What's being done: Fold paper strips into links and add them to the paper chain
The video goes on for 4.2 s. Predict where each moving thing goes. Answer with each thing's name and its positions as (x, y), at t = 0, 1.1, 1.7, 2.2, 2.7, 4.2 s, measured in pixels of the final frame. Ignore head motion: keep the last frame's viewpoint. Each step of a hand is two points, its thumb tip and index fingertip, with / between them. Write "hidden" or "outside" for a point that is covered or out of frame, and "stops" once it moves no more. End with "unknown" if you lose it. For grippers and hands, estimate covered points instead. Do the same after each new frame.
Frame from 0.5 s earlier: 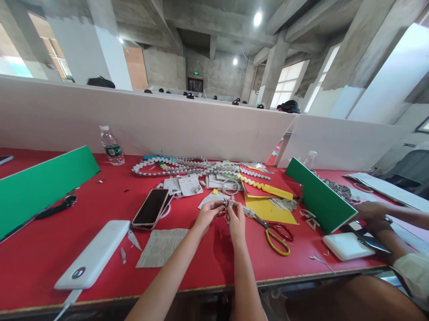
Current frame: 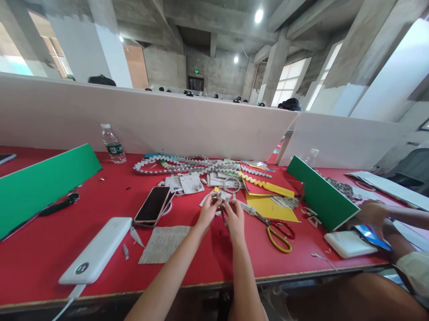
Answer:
short newspaper paper chain: (224, 210) (229, 215) stops
left hand: (223, 198)/(220, 195) (231, 203)/(228, 197) (231, 204)/(229, 198) (231, 205)/(228, 198) (231, 206)/(228, 199) (233, 209)/(232, 200)
right hand: (226, 202)/(227, 204) (233, 204)/(232, 203) (234, 204)/(233, 204) stops

